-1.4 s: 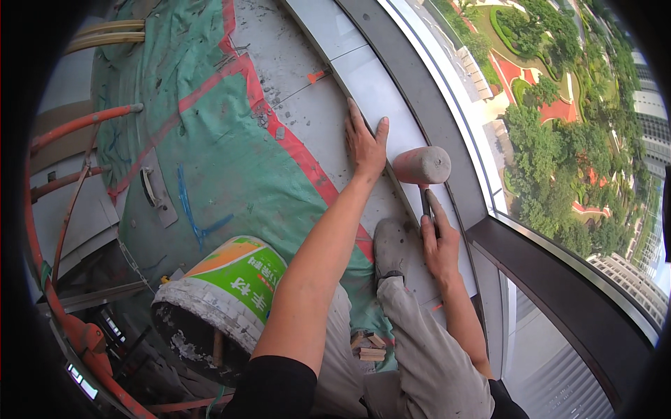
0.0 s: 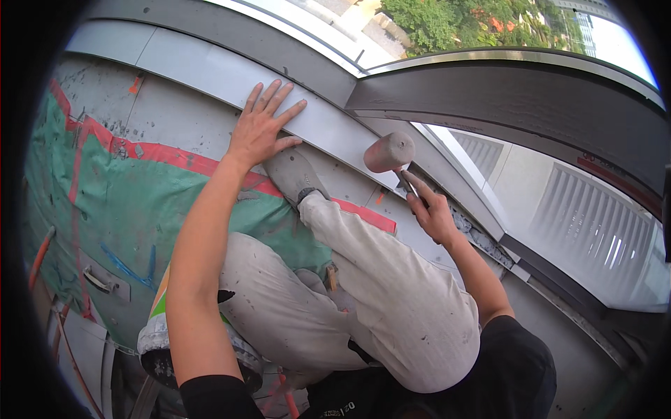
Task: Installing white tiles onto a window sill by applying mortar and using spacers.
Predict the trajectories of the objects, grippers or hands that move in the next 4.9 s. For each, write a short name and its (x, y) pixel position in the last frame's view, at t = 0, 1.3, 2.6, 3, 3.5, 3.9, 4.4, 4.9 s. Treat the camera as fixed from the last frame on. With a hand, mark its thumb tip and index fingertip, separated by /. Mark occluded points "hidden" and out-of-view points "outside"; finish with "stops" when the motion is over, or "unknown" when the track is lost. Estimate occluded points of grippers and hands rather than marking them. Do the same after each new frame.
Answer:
rubber mallet: (392, 157) (404, 175) hidden hidden hidden hidden hidden hidden
left hand: (300, 138)/(307, 101) (305, 136)/(321, 93) (302, 130)/(295, 121) (221, 174)/(215, 170) (229, 184)/(238, 182) outside/(260, 407) unknown
right hand: (409, 199)/(408, 173) (408, 218)/(412, 200) (434, 192)/(434, 196) (372, 328)/(357, 312) (239, 142)/(300, 151) (331, 134)/(343, 155) unknown

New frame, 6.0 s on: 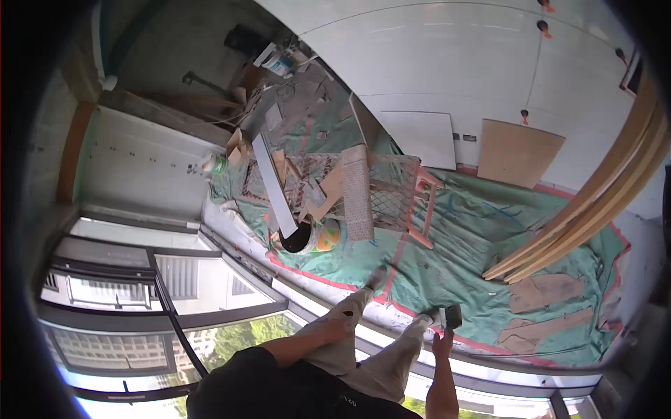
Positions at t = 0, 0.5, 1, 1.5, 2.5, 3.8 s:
small cardboard box of green spacers: (451, 317) (351, 291) (287, 276) (266, 287) (299, 302) (291, 299)
left hand: (355, 331)/(350, 321) (348, 296)/(357, 278) (293, 286)/(290, 279) (270, 296)/(277, 295) (306, 308)/(309, 309) (302, 304)/(306, 307)
right hand: (435, 332)/(447, 325) (364, 330)/(365, 306) (284, 278)/(284, 270) (266, 263)/(270, 257) (297, 294)/(301, 296) (290, 296)/(294, 299)

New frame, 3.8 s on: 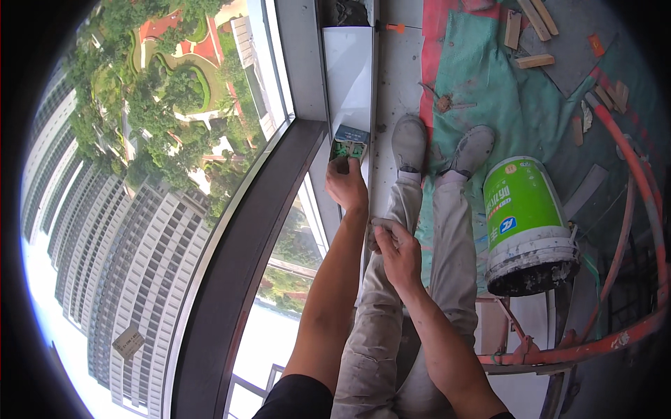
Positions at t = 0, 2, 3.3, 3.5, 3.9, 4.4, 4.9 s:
left hand: (351, 157)/(347, 161) (312, 47)/(308, 44) (371, 50)/(363, 29) (375, 50)/(366, 28) (374, 48)/(365, 31) (368, 46)/(355, 28) (316, 50)/(309, 51)

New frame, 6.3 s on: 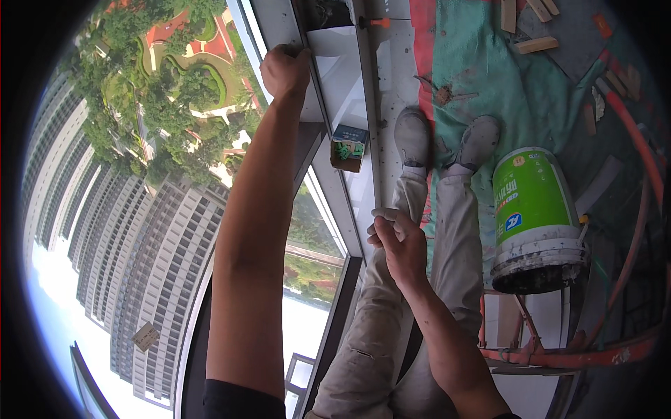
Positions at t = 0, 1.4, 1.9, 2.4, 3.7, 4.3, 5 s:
small cardboard box of green spacers: (348, 150) (348, 150) (348, 150) (348, 150) (348, 150) (353, 138) (445, 214)
left hand: (307, 51)/(298, 51) (363, 240)/(359, 236) (374, 205)/(367, 200) (360, 211)/(354, 206) (382, 207)/(374, 207) (384, 206)/(380, 209) (382, 215)/(377, 217)
right hand: (380, 217)/(375, 217) (428, 268)/(426, 266) (444, 248)/(445, 245) (448, 243)/(448, 240) (460, 183)/(465, 181) (359, 147)/(357, 133) (455, 221)/(456, 219)

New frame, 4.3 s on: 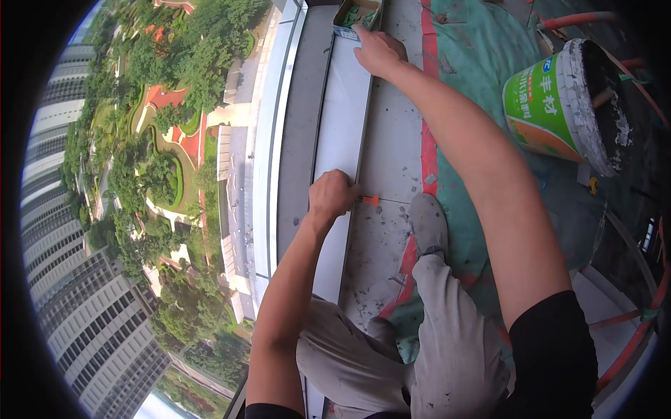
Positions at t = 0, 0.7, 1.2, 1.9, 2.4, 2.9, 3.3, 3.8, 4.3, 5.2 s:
small cardboard box of green spacers: (358, 18) (459, 164) stops
small green tile spacer: hidden hidden hidden (409, 198) (312, 175) hidden hidden hidden hidden (304, 170)
left hand: (355, 190)/(347, 200) (357, 187)/(344, 203) (359, 191)/(348, 180) (402, 209)/(404, 194) (319, 176)/(317, 168) (304, 180)/(303, 174) (302, 177)/(303, 171) (303, 178)/(305, 172) (303, 178)/(305, 174) (363, 214)/(365, 213)
right hand: (354, 46)/(357, 30) (471, 186)/(473, 181) (454, 180)/(459, 173) (409, 196)/(409, 200) (384, 196)/(383, 200) (372, 212)/(374, 213) (373, 209)/(379, 207) (373, 207)/(380, 204) (370, 207)/(377, 203) (366, 212)/(365, 196)

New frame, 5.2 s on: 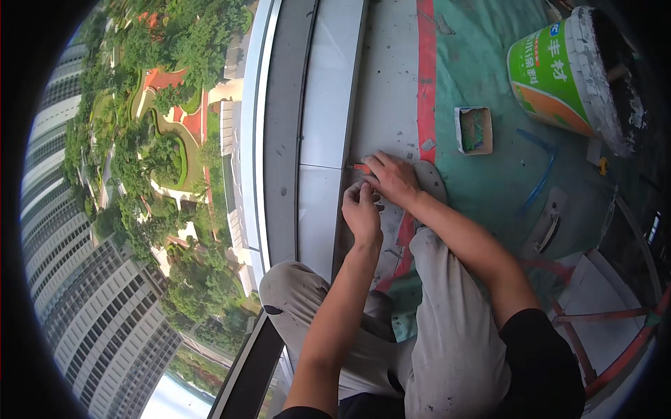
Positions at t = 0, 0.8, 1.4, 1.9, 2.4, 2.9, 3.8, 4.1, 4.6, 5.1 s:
left hand: (364, 183)/(367, 182) (348, 169)/(358, 163) (350, 169)/(359, 155) (347, 172)/(357, 154) (341, 172)/(353, 158) (340, 170)/(357, 161) (346, 163)/(356, 165) (347, 162)/(358, 163) (350, 172)/(361, 169) (365, 180)/(375, 179)
right hand: (367, 181)/(367, 163) (370, 175)/(368, 162) (369, 176)/(372, 166) (366, 175)/(366, 163) (359, 173)/(358, 161) (357, 174)/(359, 163) (364, 178)/(363, 172) (363, 177)/(364, 172) (372, 176)/(374, 175) (372, 175)/(374, 174)

